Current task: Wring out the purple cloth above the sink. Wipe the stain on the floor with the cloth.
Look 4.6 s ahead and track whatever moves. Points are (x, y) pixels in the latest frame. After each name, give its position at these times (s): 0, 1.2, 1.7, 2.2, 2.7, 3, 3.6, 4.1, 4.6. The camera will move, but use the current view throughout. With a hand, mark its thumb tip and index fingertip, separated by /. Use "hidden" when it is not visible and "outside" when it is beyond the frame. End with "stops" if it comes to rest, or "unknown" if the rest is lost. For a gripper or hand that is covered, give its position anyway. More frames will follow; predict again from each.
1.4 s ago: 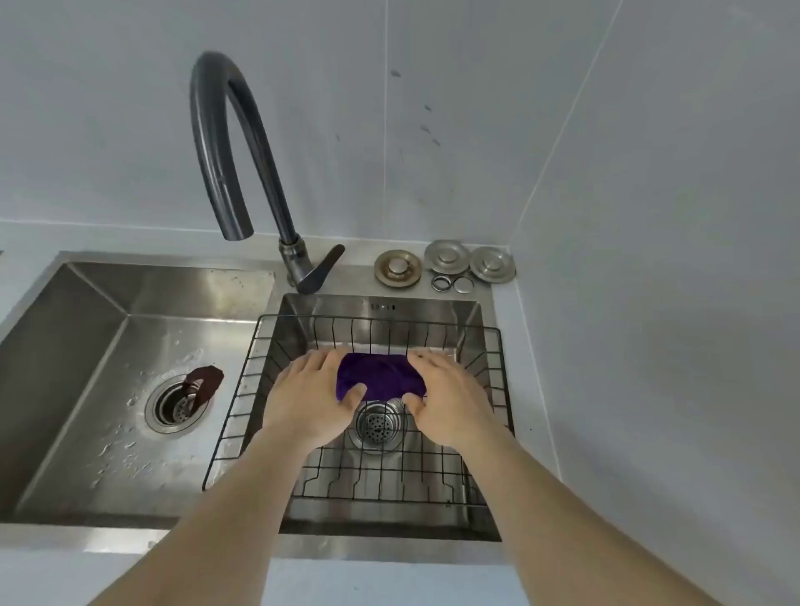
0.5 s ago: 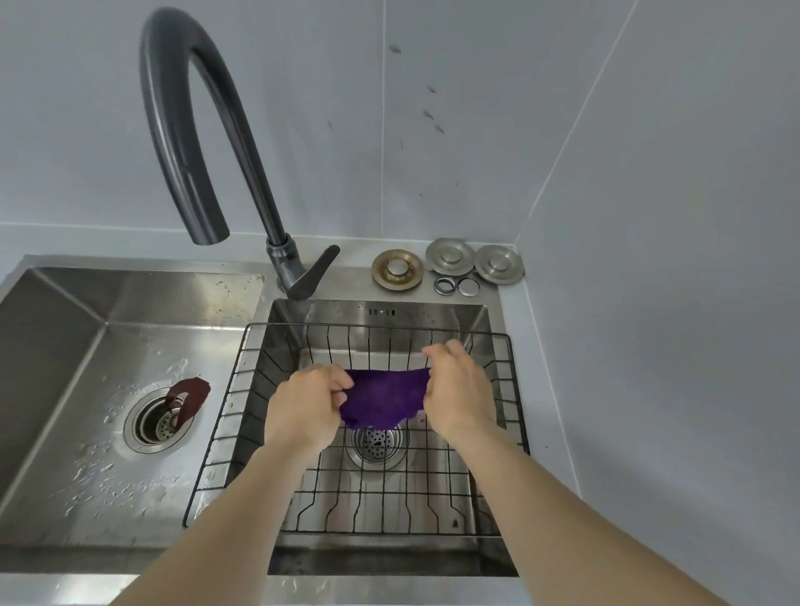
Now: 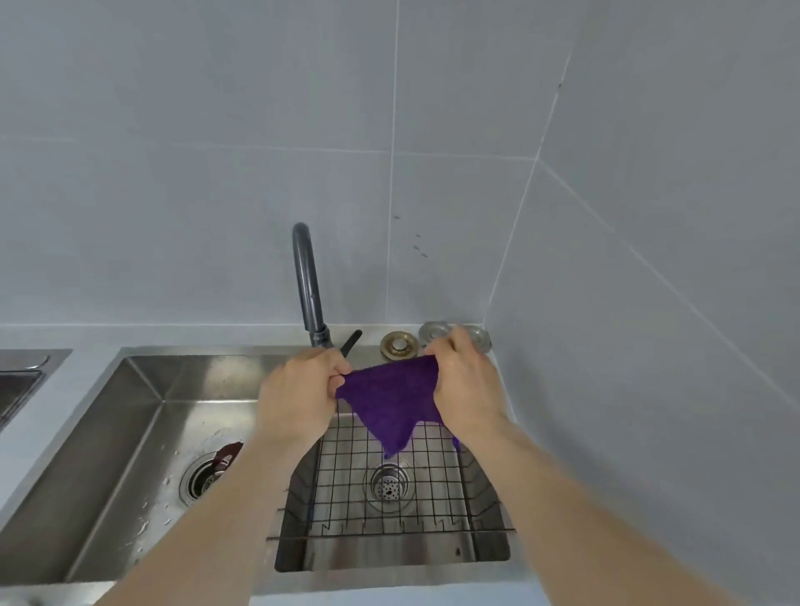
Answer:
purple cloth: (391, 397) outside outside outside outside outside outside outside outside
left hand: (333, 375)/(348, 371) outside outside outside outside outside outside outside outside
right hand: (451, 377)/(432, 351) outside outside outside outside outside outside outside outside

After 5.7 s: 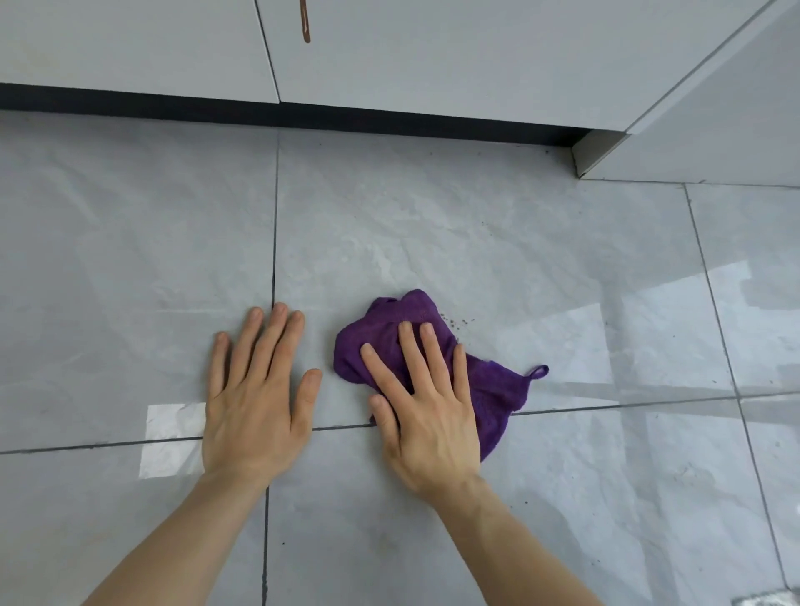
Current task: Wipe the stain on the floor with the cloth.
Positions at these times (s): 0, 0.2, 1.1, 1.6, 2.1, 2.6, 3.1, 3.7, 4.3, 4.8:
purple cloth: (428, 369) (443, 307) (448, 401) (555, 384) (523, 278) (507, 234) (496, 325) (467, 407) (442, 394) (435, 395)
left hand: (309, 368)/(289, 316) (311, 373)/(288, 316) (310, 373)/(290, 318) (311, 374)/(289, 319) (310, 377)/(285, 320) (316, 372)/(289, 316) (316, 373)/(289, 318) (317, 373)/(287, 316) (315, 372)/(288, 316) (342, 387)/(319, 330)
right hand: (380, 392)/(373, 346) (405, 319)/(399, 277) (412, 429)/(394, 382) (560, 355)/(569, 338) (490, 267)/(504, 238) (460, 226)/(479, 192) (472, 329)/(453, 306) (425, 399)/(433, 357) (391, 378)/(408, 345) (379, 411)/(400, 352)

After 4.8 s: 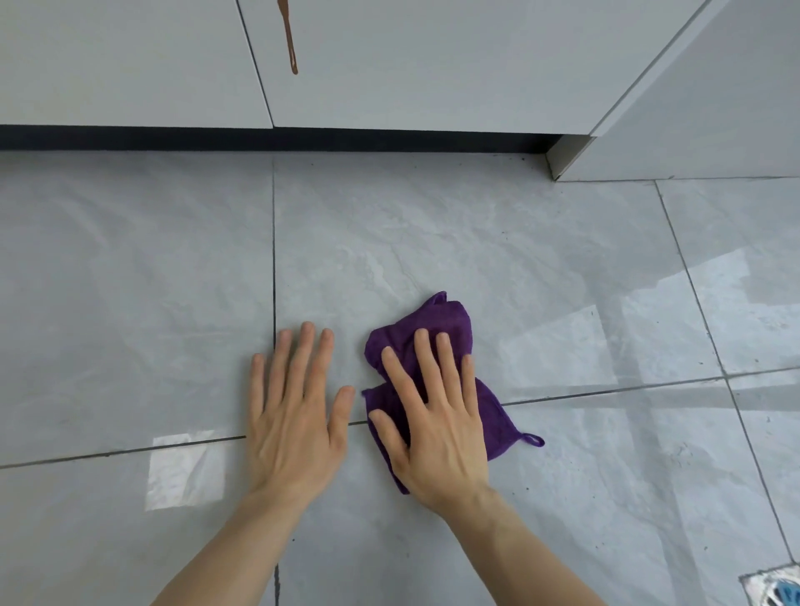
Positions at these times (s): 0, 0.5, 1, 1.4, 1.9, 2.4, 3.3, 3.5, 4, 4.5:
purple cloth: (431, 387) (445, 342) (471, 314) (489, 380) (471, 382) (441, 404) (502, 321) (488, 347) (460, 440) (554, 396)
right hand: (379, 406)/(396, 348) (402, 347)/(410, 304) (442, 301)/(448, 272) (482, 321)/(486, 343) (418, 368)/(472, 324) (394, 401)/(401, 362) (465, 306)/(481, 278) (451, 337)/(465, 307) (405, 446)/(421, 394) (526, 383)/(534, 362)

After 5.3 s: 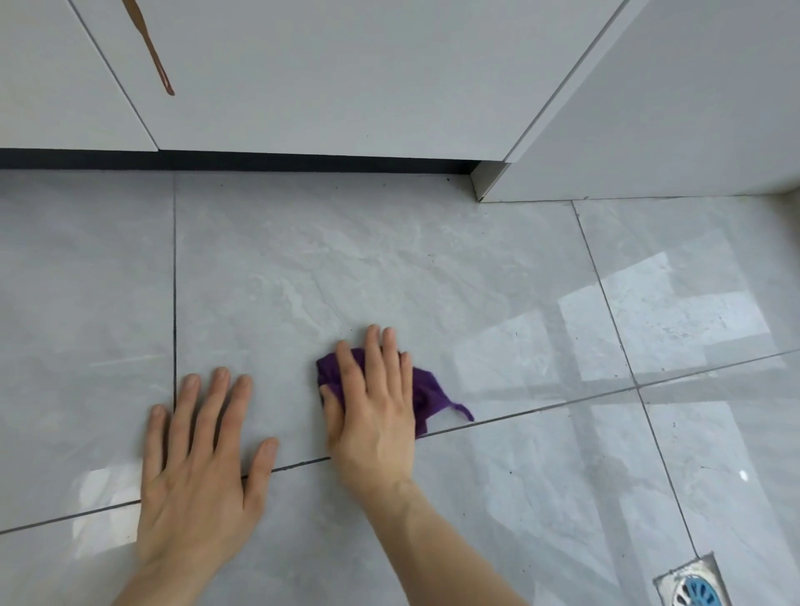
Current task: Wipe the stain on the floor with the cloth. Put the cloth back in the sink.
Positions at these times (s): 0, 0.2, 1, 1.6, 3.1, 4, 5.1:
purple cloth: (379, 390) (358, 422) (346, 520) (336, 602) hidden hidden hidden
left hand: (262, 443)/(232, 383) (259, 442)/(231, 384) (302, 515)/(317, 452) outside unknown
right hand: (332, 381)/(346, 346) (310, 428)/(321, 383) (305, 560)/(368, 471) outside/(346, 600) unknown

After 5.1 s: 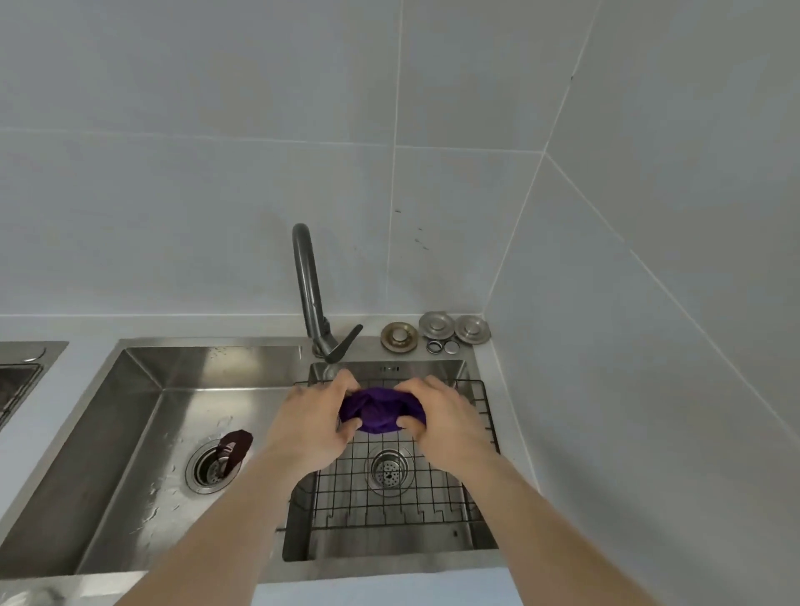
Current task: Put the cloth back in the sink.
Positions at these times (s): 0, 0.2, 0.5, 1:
purple cloth: (380, 409) (380, 412) (381, 417) (383, 430)
left hand: (361, 415)/(357, 391) (358, 416)/(357, 396) (358, 422)/(359, 408) (354, 454)/(361, 426)
right hand: (397, 419)/(392, 388) (407, 412)/(393, 394) (405, 417)/(396, 403) (405, 451)/(404, 422)

